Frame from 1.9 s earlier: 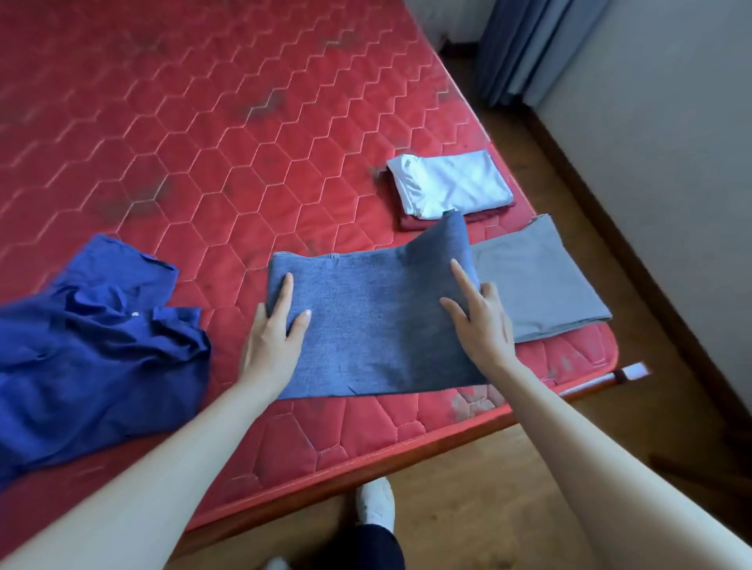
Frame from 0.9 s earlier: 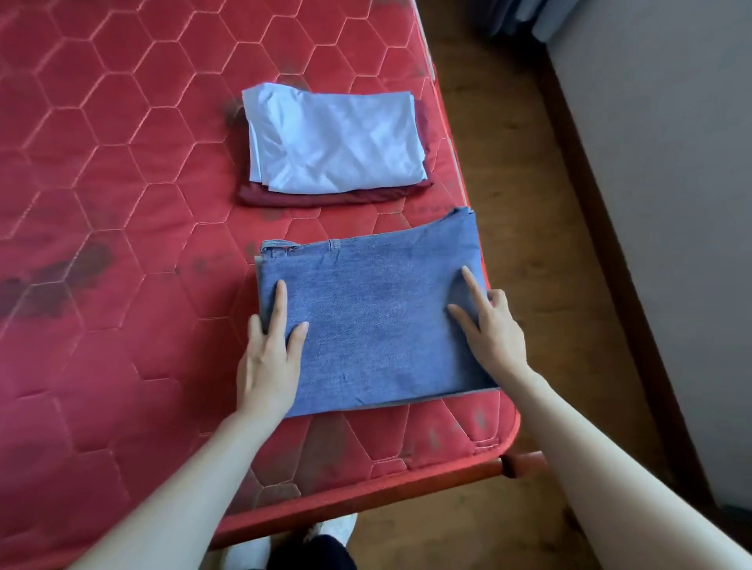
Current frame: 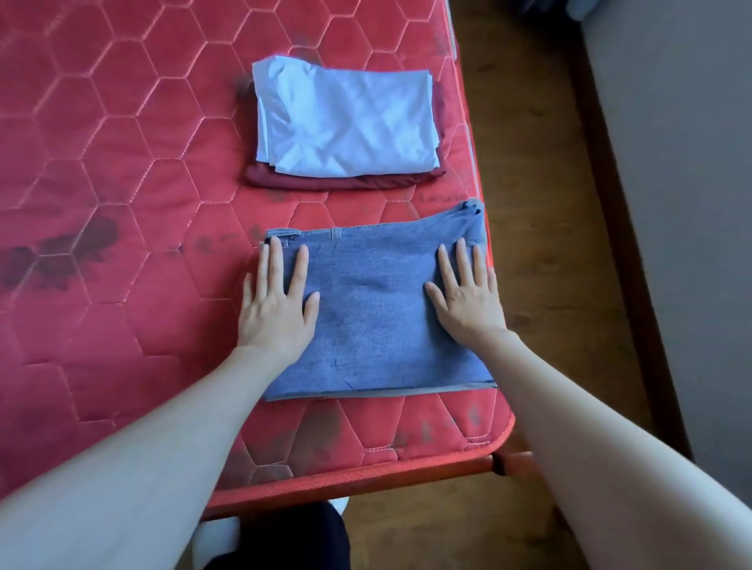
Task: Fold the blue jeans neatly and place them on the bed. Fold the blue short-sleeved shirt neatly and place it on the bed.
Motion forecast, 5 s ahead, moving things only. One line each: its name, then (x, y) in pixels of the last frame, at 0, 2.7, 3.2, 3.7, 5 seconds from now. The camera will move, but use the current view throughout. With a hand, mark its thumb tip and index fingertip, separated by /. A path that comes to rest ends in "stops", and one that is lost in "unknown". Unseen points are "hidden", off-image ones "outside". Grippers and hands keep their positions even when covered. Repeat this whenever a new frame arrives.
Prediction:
right hand: (430, 284)/(445, 249) outside outside unknown

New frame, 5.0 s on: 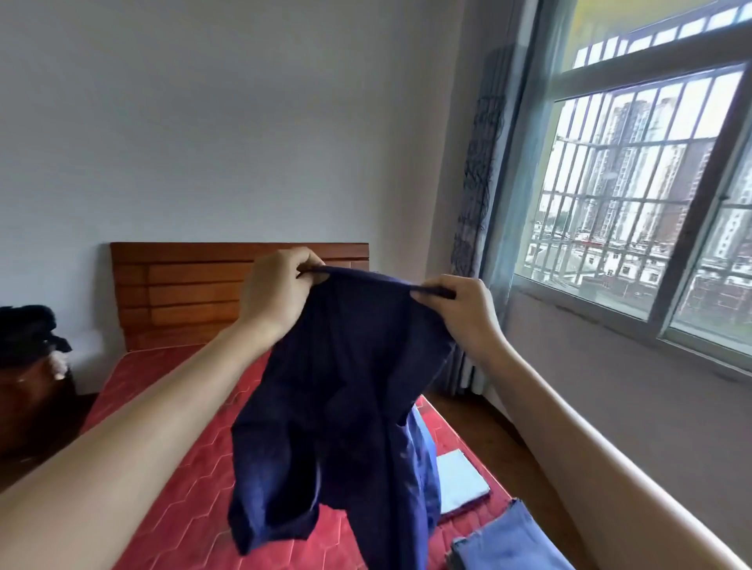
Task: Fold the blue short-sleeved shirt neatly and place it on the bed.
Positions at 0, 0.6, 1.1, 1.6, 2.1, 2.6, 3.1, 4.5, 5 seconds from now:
blue short-sleeved shirt: (347, 405) (298, 412) (332, 423) (311, 446) (290, 466) (281, 443) (271, 449) (265, 428) (304, 445)
left hand: (323, 272)/(326, 272) (316, 245)/(316, 246) (317, 222)/(321, 220) (318, 351)/(311, 333) (228, 338)/(236, 338) (235, 290)/(245, 270) (209, 277)/(211, 271) (175, 284)/(179, 264) (256, 315)/(249, 312)
right hand: (413, 293)/(413, 291) (343, 306)/(359, 275) (305, 329)/(305, 326) (337, 290)/(337, 293) (352, 328)/(352, 328) (338, 329)/(338, 313) (359, 313)/(352, 302) (325, 286)/(322, 265) (332, 314)/(336, 297)

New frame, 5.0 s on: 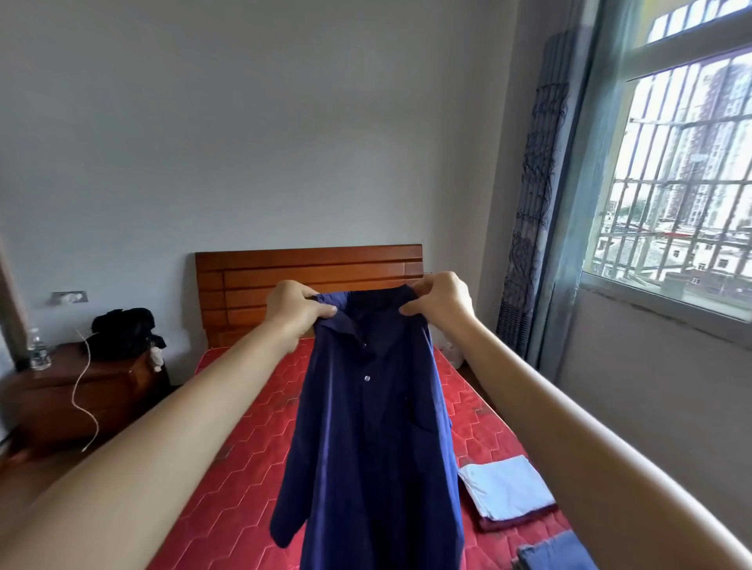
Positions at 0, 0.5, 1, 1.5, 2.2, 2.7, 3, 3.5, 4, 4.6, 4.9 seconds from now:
blue short-sleeved shirt: (376, 435) (372, 428) (374, 440) (375, 459) (402, 446) (408, 441) (397, 455) (396, 470) (396, 467) (420, 466) (426, 444)
left hand: (335, 314)/(328, 312) (364, 292)/(367, 289) (376, 309)/(382, 290) (377, 335)/(376, 330) (360, 409)/(355, 402) (350, 419)/(351, 419) (325, 406)/(327, 395) (323, 447)/(357, 432) (340, 431)/(325, 424) (387, 440)/(391, 429) (442, 462)/(409, 435)
right hand: (401, 314)/(404, 297) (382, 311)/(358, 285) (372, 319)/(364, 293) (384, 324)/(379, 312) (440, 312)/(438, 292) (449, 305)/(449, 289) (460, 318)/(458, 303) (446, 329)/(444, 314) (446, 350)/(444, 334) (424, 338)/(428, 325) (427, 330)/(430, 316)

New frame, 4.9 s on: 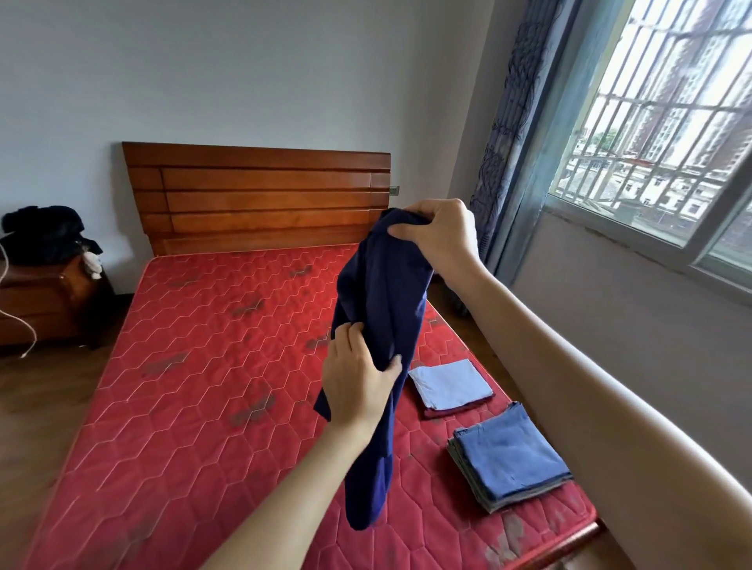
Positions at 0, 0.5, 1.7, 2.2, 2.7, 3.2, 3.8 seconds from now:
blue short-sleeved shirt: (382, 347) (376, 368) (303, 490) (300, 475) (296, 491) stops
left hand: (397, 361)/(366, 336) (325, 371)/(315, 363) (233, 459)/(231, 449) (213, 444)/(199, 455) (229, 451)/(226, 439) (258, 472)/(250, 460) outside
right hand: (390, 227)/(395, 212) (424, 257)/(426, 244) (296, 386)/(295, 381) (271, 371)/(273, 363) (282, 425)/(283, 409) (303, 445)/(304, 429) (358, 551)/(356, 524)

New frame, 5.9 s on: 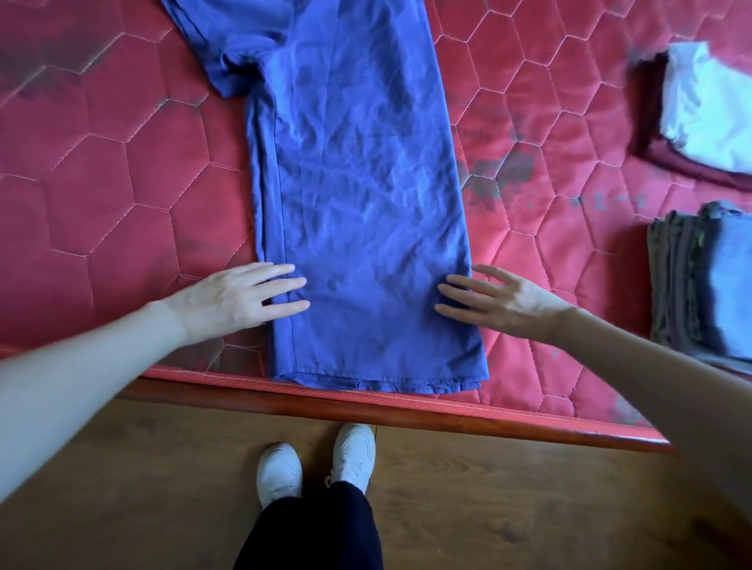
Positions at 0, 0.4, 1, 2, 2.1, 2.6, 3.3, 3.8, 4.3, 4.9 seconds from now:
blue short-sleeved shirt: (358, 165) (351, 161) (334, 152) (344, 175) (344, 175) (344, 175) (344, 175) (345, 154) (369, 178) (347, 172)

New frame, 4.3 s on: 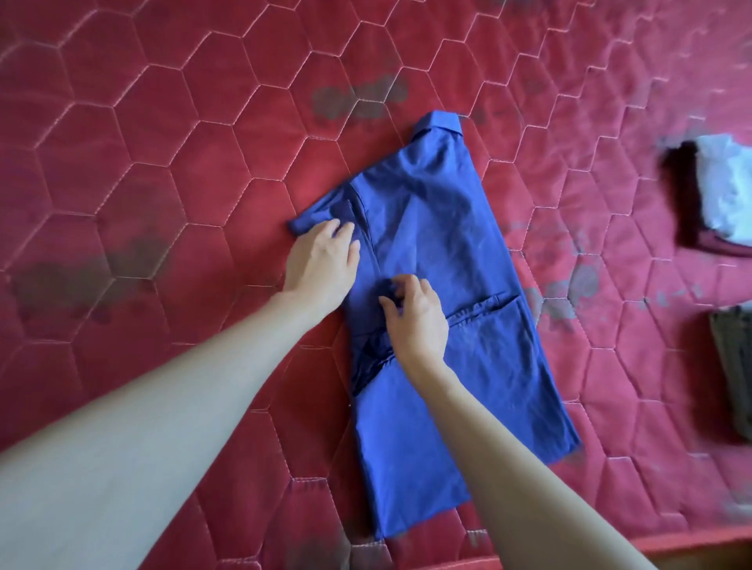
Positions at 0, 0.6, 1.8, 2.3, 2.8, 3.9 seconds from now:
blue short-sleeved shirt: (447, 317) (426, 318) (426, 318) (481, 391) (501, 410) (461, 363)
left hand: (354, 239)/(346, 222) (370, 300)/(359, 260) unknown
right hand: (387, 294)/(396, 282) (420, 318)/(428, 292) unknown

